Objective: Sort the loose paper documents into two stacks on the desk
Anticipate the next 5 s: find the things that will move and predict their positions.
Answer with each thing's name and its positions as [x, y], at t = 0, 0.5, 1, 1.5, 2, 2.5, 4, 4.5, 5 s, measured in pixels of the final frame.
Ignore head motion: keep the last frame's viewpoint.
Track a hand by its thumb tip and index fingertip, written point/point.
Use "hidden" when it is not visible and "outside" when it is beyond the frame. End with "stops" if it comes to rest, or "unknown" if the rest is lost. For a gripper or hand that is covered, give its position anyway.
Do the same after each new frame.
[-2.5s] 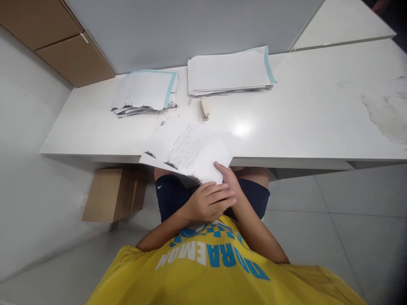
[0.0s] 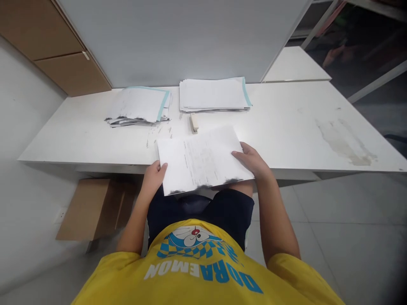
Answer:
white printed papers with black-marked edge: [203, 159] [212, 150] [228, 145] [230, 146] [229, 145] [229, 146] [218, 90] [211, 98] [211, 98]
left hand: [168, 165]/[162, 172] [173, 153]/[169, 161] [190, 133]/[192, 124] [188, 135]/[195, 123] [189, 134]/[194, 123] [186, 135]/[194, 123] [191, 138]/[191, 124] stops
right hand: [231, 151]/[229, 146] [237, 144]/[236, 137] [257, 141]/[255, 131] [258, 141]/[264, 126] [257, 140]/[263, 126] [259, 140]/[262, 126] [249, 93]/[262, 78] [235, 96]/[243, 79] [217, 121]/[216, 119]

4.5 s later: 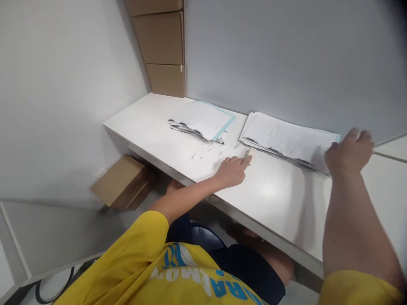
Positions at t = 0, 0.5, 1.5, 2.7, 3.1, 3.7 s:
white papers with blue backing sheet: [205, 119] [205, 119] [205, 115] [207, 163] [197, 170] [204, 191]
left hand: [243, 172]/[251, 158] [241, 170]/[251, 156] [214, 133]/[215, 133] [214, 207]/[221, 204] [156, 157]/[159, 155] [165, 166]/[170, 169]
right hand: [324, 149]/[348, 134] [282, 166]/[280, 163] [283, 162]/[280, 159] [219, 208]/[209, 203] [212, 198]/[209, 198] [230, 219]/[227, 219]

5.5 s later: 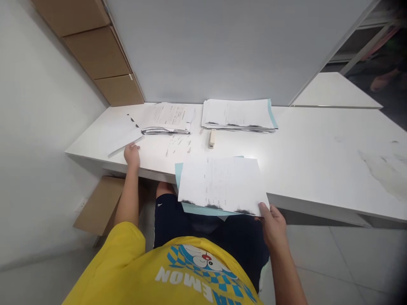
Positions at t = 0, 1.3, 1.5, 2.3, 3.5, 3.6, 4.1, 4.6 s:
white papers with blue backing sheet: [221, 186] [216, 185] [217, 186] [219, 191] [229, 175] [237, 173] [250, 174] [253, 174]
left hand: [135, 147]/[132, 143] [176, 180]/[181, 181] [186, 186]/[185, 179] [185, 176]/[189, 176] [199, 149]/[197, 141] [201, 151]/[201, 143] [211, 155]/[216, 140] [210, 154]/[216, 141]
right hand: [260, 202]/[258, 209] [254, 202]/[252, 205] [255, 209]/[253, 213] [260, 203]/[259, 201] [274, 185]/[274, 175] [280, 185]/[279, 174] [296, 187]/[297, 177] [297, 186]/[300, 176]

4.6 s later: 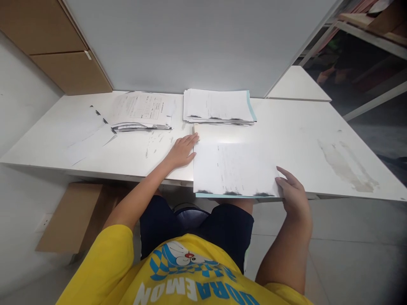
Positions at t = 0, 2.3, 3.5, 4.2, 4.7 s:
white papers with blue backing sheet: [236, 169] [207, 90] [217, 110] stops
white sheet with black edge marks: [83, 136] [83, 136] [83, 136] [75, 144] [74, 160]
left hand: [194, 153]/[200, 138] [185, 146]/[191, 136] [190, 149]/[193, 138] [109, 154]/[100, 145] [120, 160]/[121, 157]
right hand: [274, 178]/[275, 168] [254, 78]/[249, 77] [228, 134]/[226, 131] [159, 135]/[162, 125] [160, 136]/[160, 131]

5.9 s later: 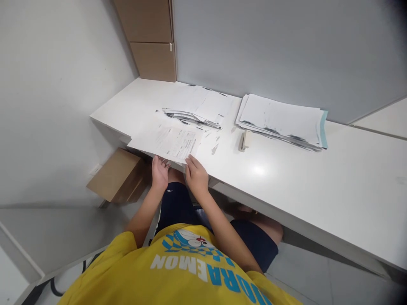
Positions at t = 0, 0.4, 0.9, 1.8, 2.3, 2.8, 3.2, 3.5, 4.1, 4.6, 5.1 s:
printed form with tables: [167, 140] [166, 137] [168, 147] [230, 161] [270, 155] [277, 155] [288, 147] [265, 155] [255, 176] [281, 181] [283, 182]
left hand: [157, 154]/[161, 156] [168, 150]/[169, 153] [166, 164]/[164, 169] [192, 142]/[192, 135] [226, 134]/[219, 124] [235, 127]/[226, 123] [233, 132]/[228, 120] [222, 148]/[221, 140] [216, 149]/[216, 145] [235, 150]/[243, 141] [236, 148]/[251, 141]
right hand: [186, 166]/[182, 159] [183, 168]/[178, 159] [200, 187]/[196, 184] [273, 174]/[267, 170] [308, 180]/[310, 176] [310, 181]/[314, 181] [324, 178]/[327, 177] [308, 177]/[308, 174] [296, 191]/[294, 185] [324, 201]/[326, 195] [325, 199]/[325, 194]

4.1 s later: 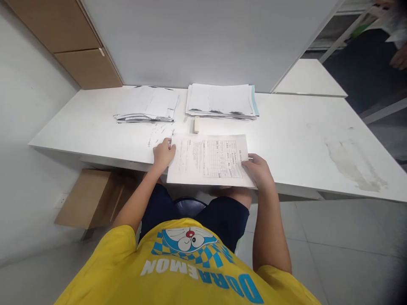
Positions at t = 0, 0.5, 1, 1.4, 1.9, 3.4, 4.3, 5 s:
printed form with tables: [210, 159] [229, 158] [231, 158] [232, 157] [255, 131] [222, 104] stops
plain white sheet: [148, 102] [148, 102] [148, 102] [148, 102] [148, 102] [145, 105] hidden [144, 134]
left hand: [174, 146]/[173, 142] [189, 141]/[194, 132] [190, 140]/[201, 130] [192, 140]/[201, 129] [193, 139]/[196, 124] [161, 117]/[157, 109] unknown
right hand: [243, 162]/[242, 157] [264, 163]/[264, 158] [264, 161]/[265, 157] [265, 161]/[266, 156] [286, 148]/[292, 143] [256, 126]/[255, 125] [252, 124]/[251, 124] unknown

